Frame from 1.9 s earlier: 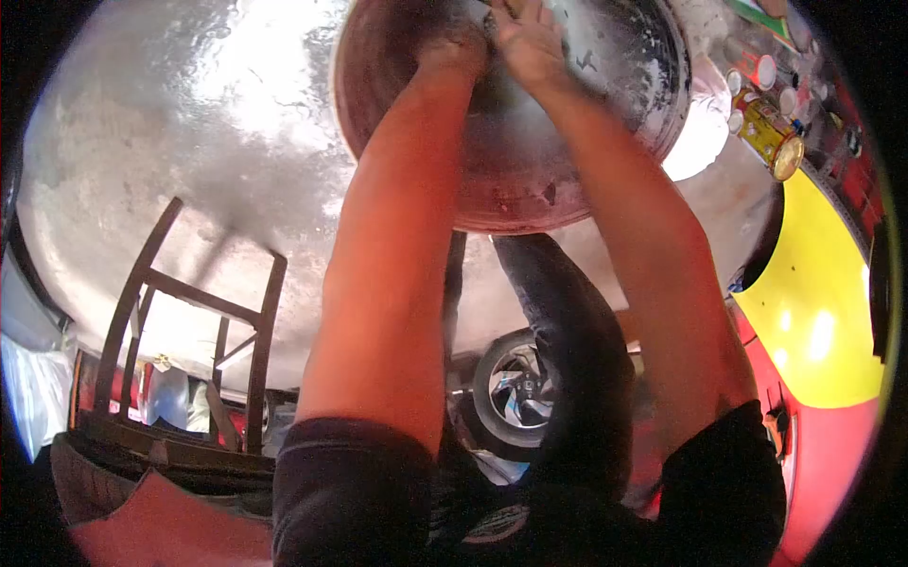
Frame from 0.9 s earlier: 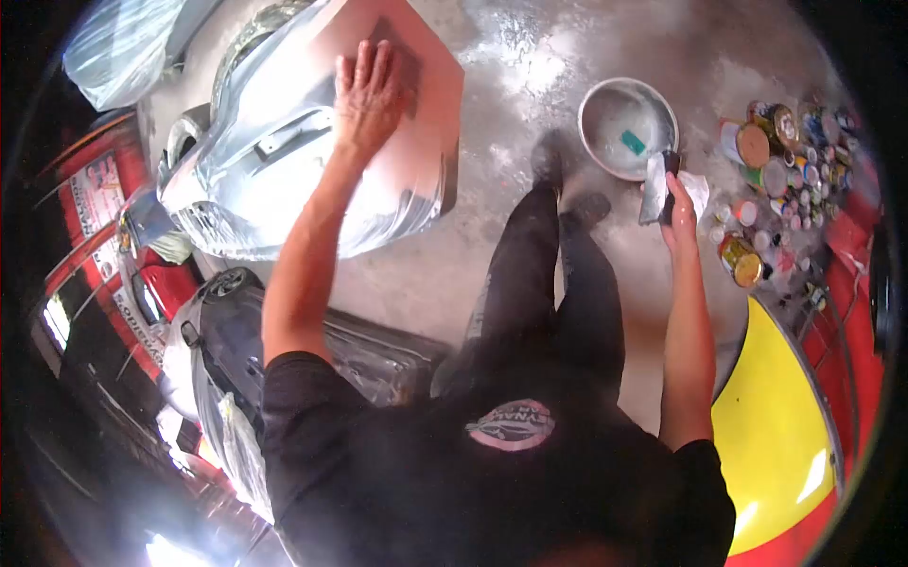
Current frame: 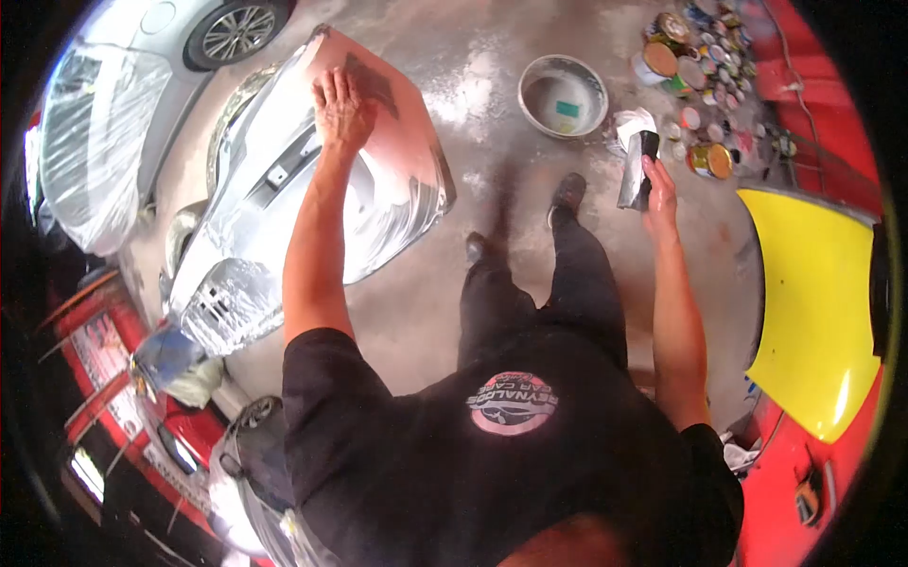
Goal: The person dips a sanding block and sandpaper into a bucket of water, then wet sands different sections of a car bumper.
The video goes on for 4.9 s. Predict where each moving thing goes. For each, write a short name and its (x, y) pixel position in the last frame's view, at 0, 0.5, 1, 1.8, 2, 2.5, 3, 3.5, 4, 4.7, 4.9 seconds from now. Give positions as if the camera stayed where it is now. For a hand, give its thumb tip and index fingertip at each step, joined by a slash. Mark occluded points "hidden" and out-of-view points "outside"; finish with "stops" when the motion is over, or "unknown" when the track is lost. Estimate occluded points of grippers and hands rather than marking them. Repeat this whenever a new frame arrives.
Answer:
black sanding block wrapped in sandpaper: (638, 170) (666, 250) (470, 163) (388, 124) (390, 163) (389, 105) (399, 122) (394, 178) (402, 183) (388, 214) (403, 133)
left hand: (372, 98)/(348, 68) (391, 132)/(375, 100) (337, 169)/(335, 141) (244, 180)/(232, 167) stops
right hand: (648, 156)/(639, 150) (680, 242)/(679, 228) (463, 156)/(471, 135) (384, 140)/(392, 120) (382, 179)/(386, 158) (378, 132)/(383, 109) (390, 144)/(395, 131) (385, 193)/(391, 172) (389, 200)/(394, 175) (375, 234)/(380, 209) (390, 152)/(399, 131)

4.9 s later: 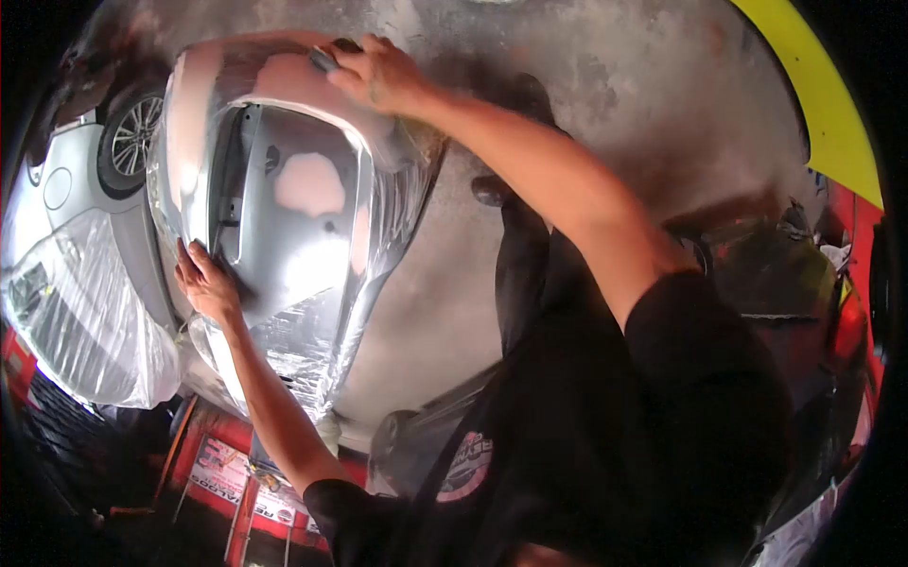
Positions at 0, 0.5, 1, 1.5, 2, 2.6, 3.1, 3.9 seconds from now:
black sanding block wrapped in sandpaper: (335, 55) (314, 50) (340, 88) (334, 88) (251, 45) (235, 50) (276, 84) (261, 92)
right hand: (335, 86)/(330, 58) (321, 76)/(311, 56) (350, 118)/(322, 85) (350, 113)/(317, 91) (264, 65)/(251, 48) (250, 76)/(239, 57) (290, 114)/(261, 93) (274, 127)/(249, 102)

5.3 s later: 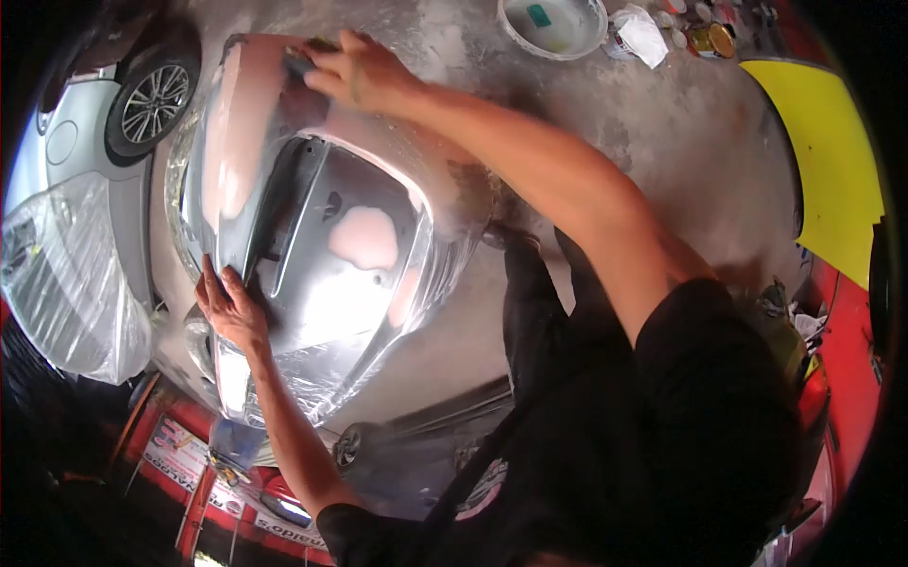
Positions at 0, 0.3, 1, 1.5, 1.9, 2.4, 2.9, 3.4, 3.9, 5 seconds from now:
black sanding block wrapped in sandpaper: (308, 60) (314, 58) (405, 142) (387, 92) (402, 107) (397, 78) (424, 100) (455, 148) (445, 138) (480, 175)
right hand: (314, 83)/(316, 61) (323, 84)/(317, 62) (413, 175)/(387, 143) (393, 120)/(387, 97) (408, 133)/(396, 104) (402, 98)/(401, 84) (429, 135)/(424, 111) (452, 161)/(441, 130) (442, 169)/(430, 135) (474, 207)/(469, 170)

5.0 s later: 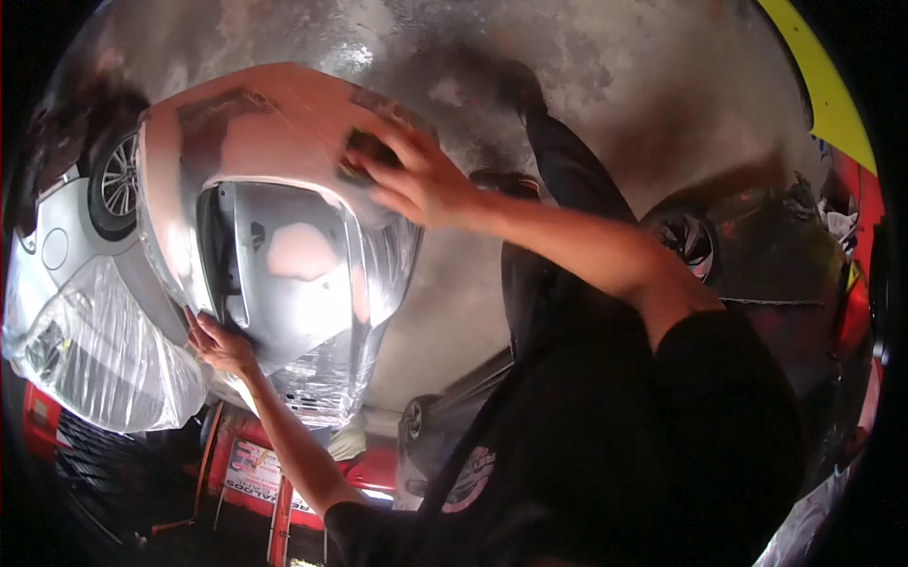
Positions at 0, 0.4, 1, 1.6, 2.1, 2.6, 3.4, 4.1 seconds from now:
black sanding block wrapped in sandpaper: (367, 156) (353, 155) (336, 115) (311, 120) (329, 176) (320, 165) (324, 166) (267, 102)
right hand: (374, 190)/(351, 157) (367, 189)/(348, 157) (342, 139)/(326, 115) (321, 149)/(303, 122) (339, 195)/(315, 169) (335, 189)/(304, 166) (341, 194)/(310, 171) (286, 125)/(272, 106)

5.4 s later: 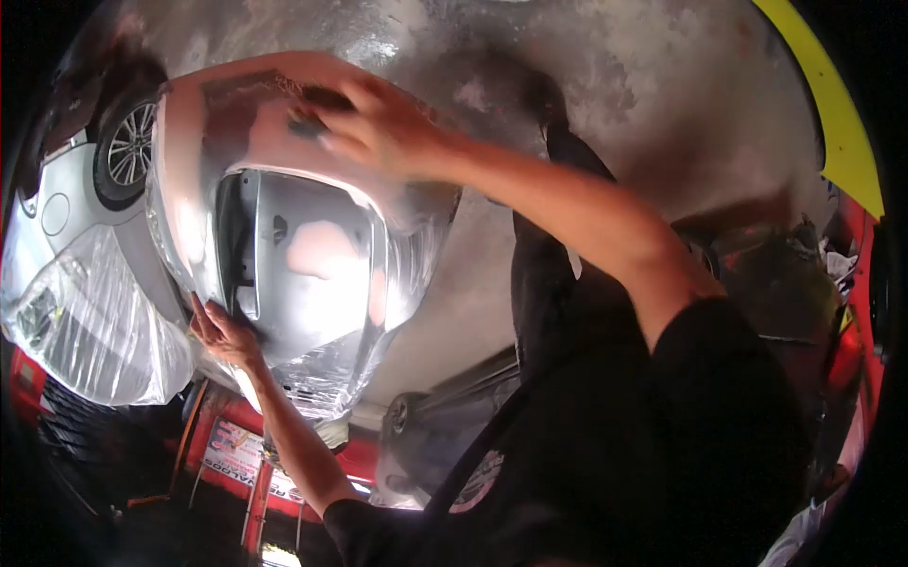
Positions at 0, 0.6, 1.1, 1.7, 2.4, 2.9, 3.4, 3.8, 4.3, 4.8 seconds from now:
black sanding block wrapped in sandpaper: (318, 111) (318, 132) (312, 94) (346, 119) (277, 69) (313, 84) (374, 122) (357, 45) (706, 142) (710, 147)
left hand: (208, 302)/(192, 292) (209, 302)/(192, 292) (211, 301)/(193, 292) (208, 297)/(192, 290) (208, 300)/(192, 291) (208, 301)/(192, 291) (206, 302)/(192, 291) (200, 289)/(180, 278) (325, 117)/(273, 90) (492, 158)/(461, 109)
right hand: (331, 142)/(315, 117) (333, 159)/(303, 134) (326, 120)/(306, 96) (361, 154)/(337, 125) (292, 99)/(287, 83) (326, 109)/(318, 86) (380, 149)/(361, 115) (366, 61)/(371, 55) (697, 123)/(697, 122) (707, 130)/(704, 137)

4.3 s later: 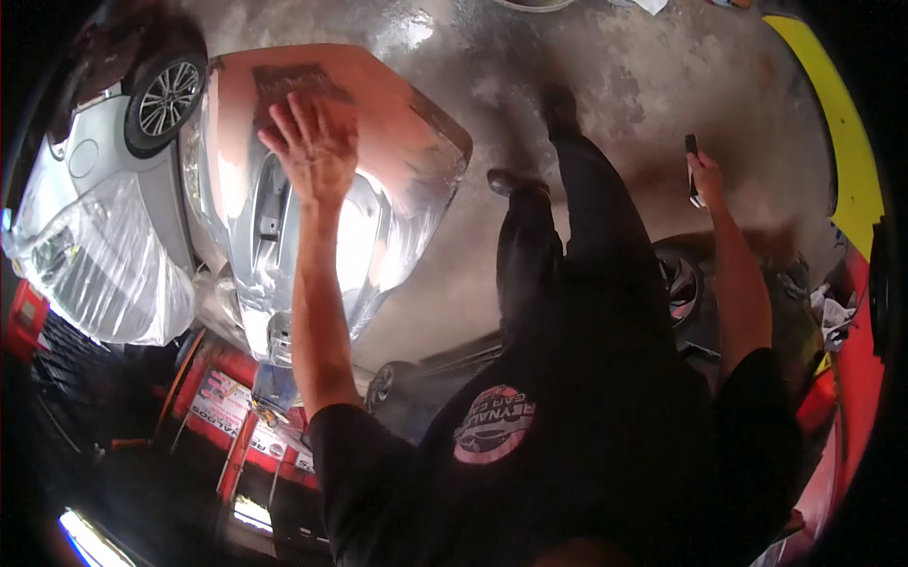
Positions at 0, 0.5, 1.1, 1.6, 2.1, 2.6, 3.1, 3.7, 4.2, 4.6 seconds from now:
black sanding block wrapped in sandpaper: (694, 169) (691, 174) (705, 205) (701, 239) (700, 243) (696, 252) (706, 239) (738, 170) (737, 120) (730, 130)
left hand: (351, 118)/(312, 92) (482, 161)/(462, 119) (457, 125)/(429, 89) (469, 267)/(466, 244) (445, 297)/(449, 293) (447, 305)/(451, 297) (435, 305)/(439, 298) (428, 300)/(430, 293) (447, 320)/(445, 313) (403, 335)/(402, 324)
right hand: (687, 150)/(689, 149) (689, 158)/(688, 164) (706, 189)/(704, 194) (702, 225)/(703, 225) (695, 227)/(696, 214) (685, 242)/(691, 224) (694, 222)/(695, 218) (725, 149)/(720, 144) (721, 98)/(721, 101) (720, 110)/(716, 101)

